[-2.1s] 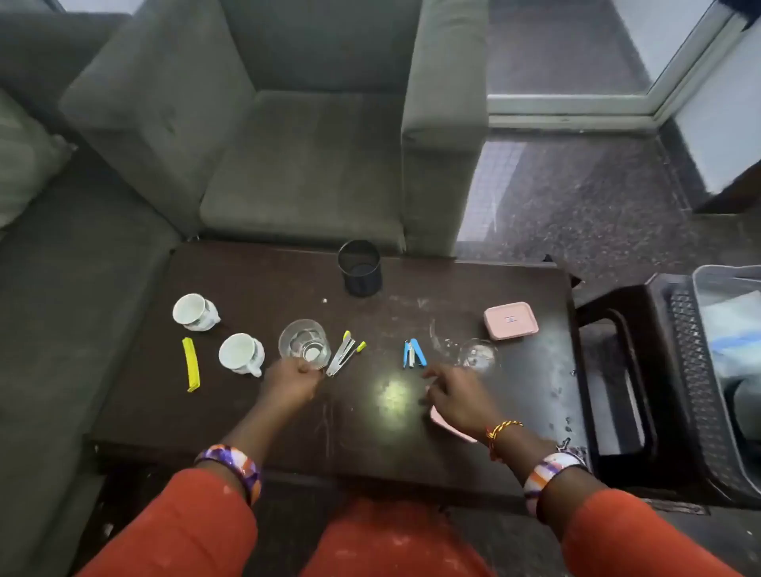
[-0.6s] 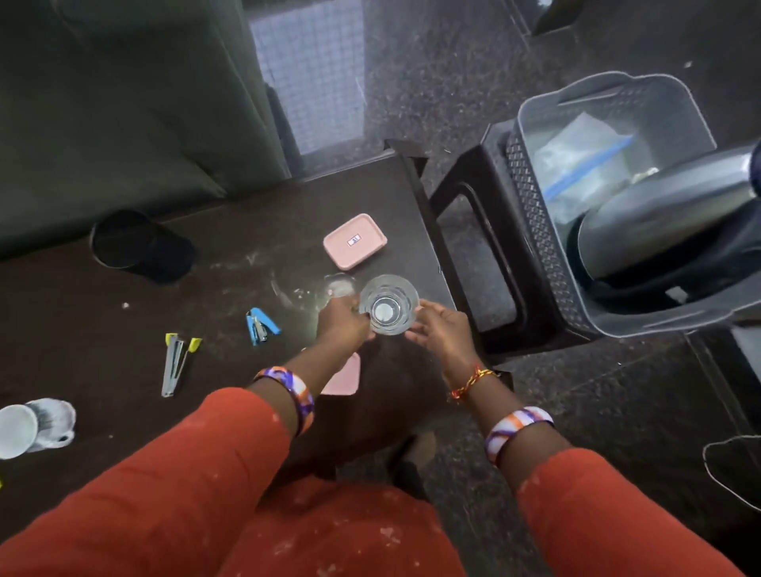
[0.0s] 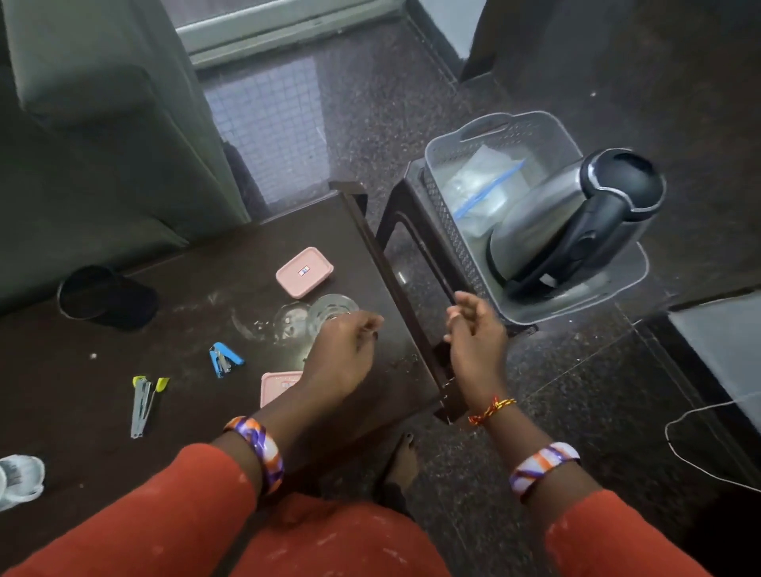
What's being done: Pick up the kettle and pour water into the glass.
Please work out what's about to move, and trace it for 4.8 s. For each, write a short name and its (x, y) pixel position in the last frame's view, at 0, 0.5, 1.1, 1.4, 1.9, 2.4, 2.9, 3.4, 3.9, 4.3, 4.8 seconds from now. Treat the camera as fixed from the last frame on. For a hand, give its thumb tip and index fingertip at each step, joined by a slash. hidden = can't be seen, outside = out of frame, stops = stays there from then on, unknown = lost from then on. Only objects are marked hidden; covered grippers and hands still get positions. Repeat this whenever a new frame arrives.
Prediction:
steel kettle with black handle: (573, 228) (561, 225) (581, 197) (527, 149) (426, 301) (438, 324) (430, 330) (434, 331) stops
left hand: (365, 335)/(378, 323) (453, 310)/(461, 301) (456, 283)/(462, 276) (386, 275)/(391, 265) (273, 348)/(280, 343) (288, 345)/(295, 341) (286, 339)/(295, 335) (281, 344)/(286, 343) stops
right hand: (452, 309)/(450, 292) (562, 218)/(554, 238) (695, 163)/(673, 210) outside/(701, 148) (422, 255)/(439, 300) (399, 283)/(433, 326) (366, 285)/(405, 324) (353, 285)/(395, 321) stops

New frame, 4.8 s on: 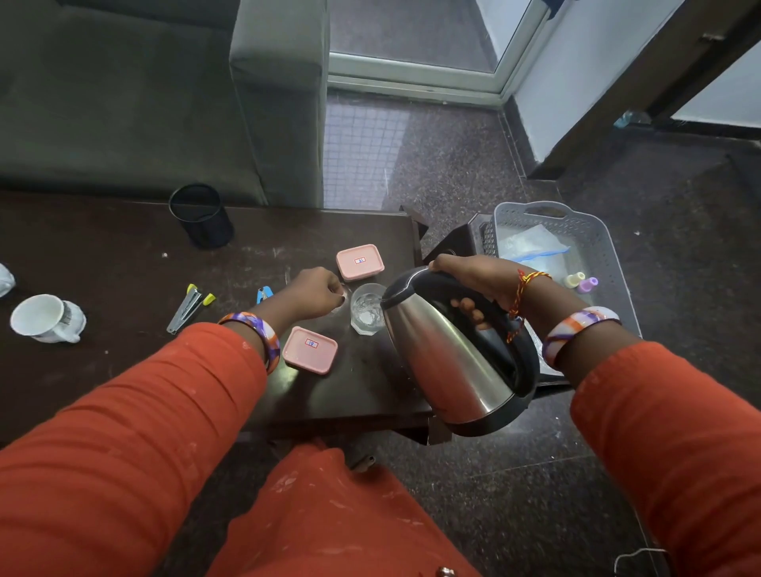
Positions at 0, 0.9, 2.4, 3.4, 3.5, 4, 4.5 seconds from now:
steel kettle with black handle: (455, 351) (451, 351) (452, 351) (449, 346) (449, 347) (507, 329) (618, 296)
left hand: (338, 296)/(338, 298) (332, 301)/(331, 303) (336, 303)/(337, 305) (341, 301)/(340, 305) (347, 300)/(347, 303) (486, 243)/(476, 241) (611, 251)/(605, 237)
right hand: (429, 266)/(452, 300) (419, 264)/(441, 294) (428, 269)/(449, 303) (443, 272)/(464, 316) (452, 277)/(473, 323) (635, 291)/(623, 349) outside/(749, 316)

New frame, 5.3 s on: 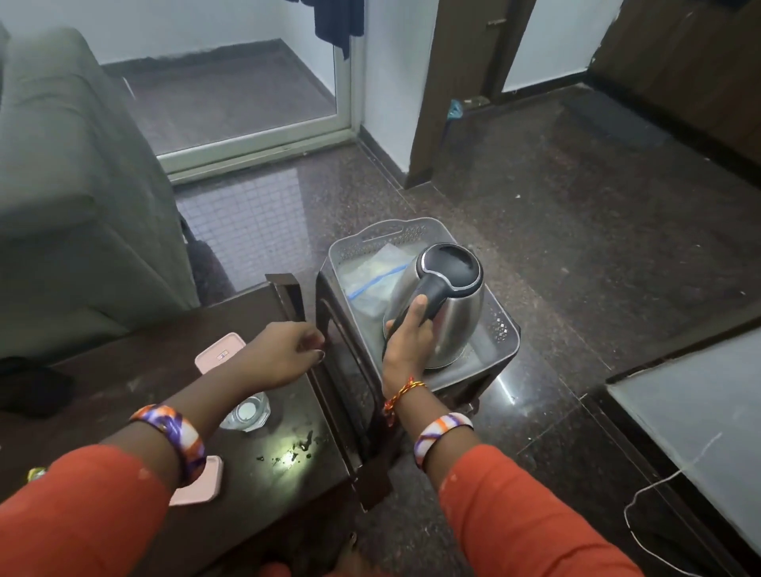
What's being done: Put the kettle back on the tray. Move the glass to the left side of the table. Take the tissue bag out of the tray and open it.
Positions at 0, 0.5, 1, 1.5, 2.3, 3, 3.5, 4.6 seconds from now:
clear drinking glass: (246, 410) (246, 410) (249, 402) (189, 433) outside outside outside outside
clear zip bag with blue seal: (376, 278) (376, 278) (376, 278) (376, 278) hidden hidden hidden (388, 258)
left hand: (319, 348)/(322, 339) (196, 411)/(204, 411) (214, 399)/(217, 397) (145, 436)/(152, 437) outside outside outside (380, 278)/(369, 270)
right hand: (421, 292)/(391, 313) (364, 371)/(393, 370) (259, 396)/(268, 387) (186, 436)/(174, 429) outside outside outside (372, 291)/(382, 284)

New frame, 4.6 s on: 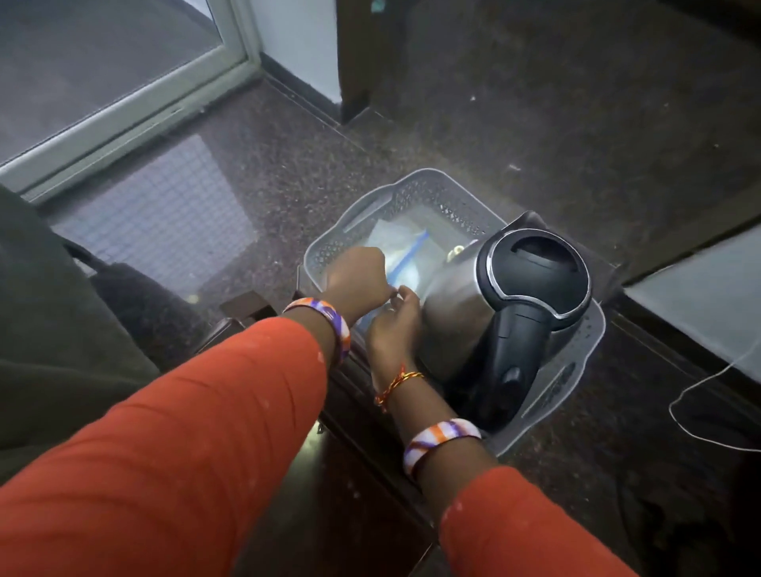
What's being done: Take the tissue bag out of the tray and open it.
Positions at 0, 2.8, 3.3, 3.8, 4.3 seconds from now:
clear zip bag with blue seal: (398, 256) hidden hidden hidden outside

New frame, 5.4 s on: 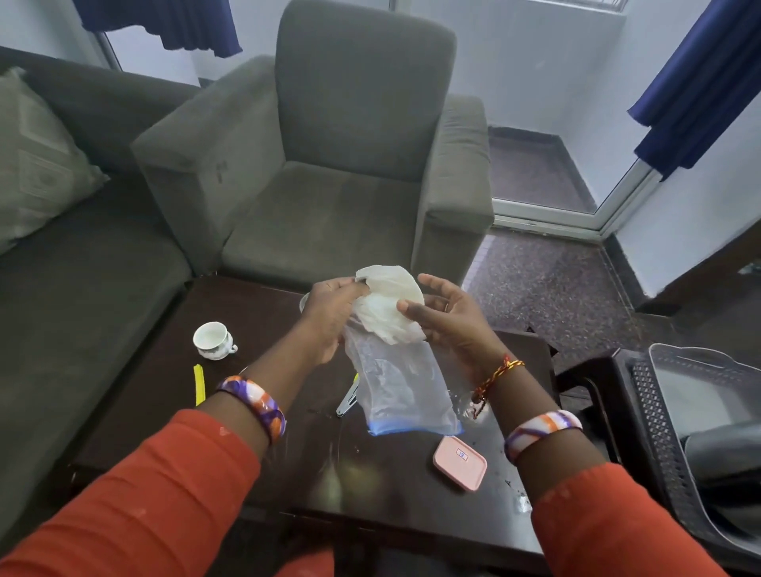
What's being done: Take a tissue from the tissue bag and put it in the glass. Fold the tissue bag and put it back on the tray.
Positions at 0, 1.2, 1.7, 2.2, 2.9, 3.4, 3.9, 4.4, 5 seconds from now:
clear zip bag with blue seal: (398, 381) (379, 438) (370, 422) (350, 379) (336, 372) (346, 367) (358, 360) (392, 356) (413, 355)
white folded tissues: (388, 305) (394, 348) (372, 340) (389, 287) (376, 302) stops
left hand: (368, 288)/(382, 290) (395, 315)/(390, 333) (355, 339)/(353, 344) (321, 350)/(328, 335) (307, 348)/(316, 333) (308, 354)/(311, 337) (301, 373)/(312, 364) (360, 321)/(354, 326) (389, 343)/(389, 310)
right hand: (396, 308)/(413, 282) (402, 350)/(390, 327) (396, 350)/(391, 339) (410, 283)/(401, 278) (390, 296)/(388, 286) (396, 324)/(400, 315) (412, 348)/(404, 344) (429, 344)/(434, 340) (445, 337)/(450, 338)

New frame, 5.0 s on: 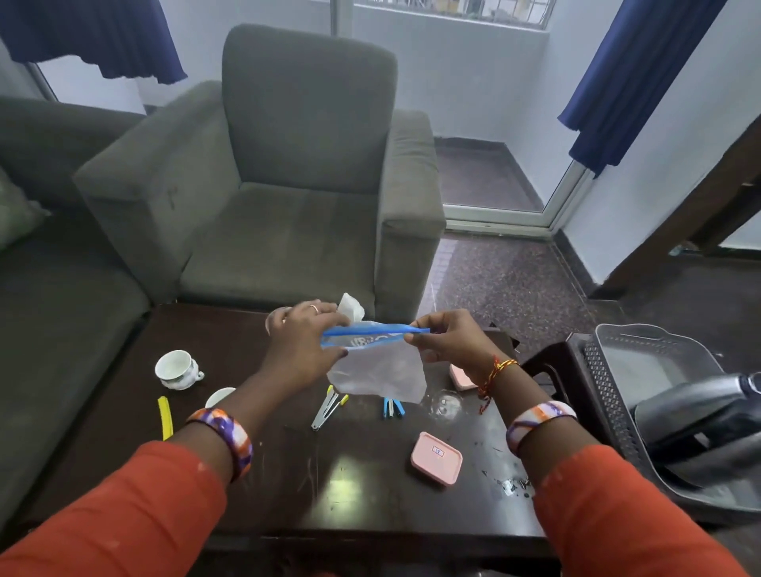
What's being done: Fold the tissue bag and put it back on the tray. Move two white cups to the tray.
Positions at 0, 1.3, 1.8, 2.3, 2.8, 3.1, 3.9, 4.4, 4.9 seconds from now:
clear zip bag with blue seal: (376, 357) (403, 326) (456, 285) (489, 296) (494, 290) (546, 281) (683, 352) (642, 369) (690, 374)
left hand: (352, 348)/(350, 317) (332, 240)/(328, 246) (367, 262)/(356, 273) (443, 297)/(450, 280) (467, 274)/(466, 285) (520, 274)/(505, 259) (668, 354)/(643, 322) (633, 388)/(626, 379) (649, 355)/(645, 347)
right hand: (404, 336)/(408, 336) (475, 279)/(474, 288) (482, 287)/(484, 272) (526, 316)/(527, 295) (551, 285)/(543, 269) (596, 286)/(599, 279) (726, 363)/(727, 359) (698, 380)/(673, 369) outside/(753, 321)

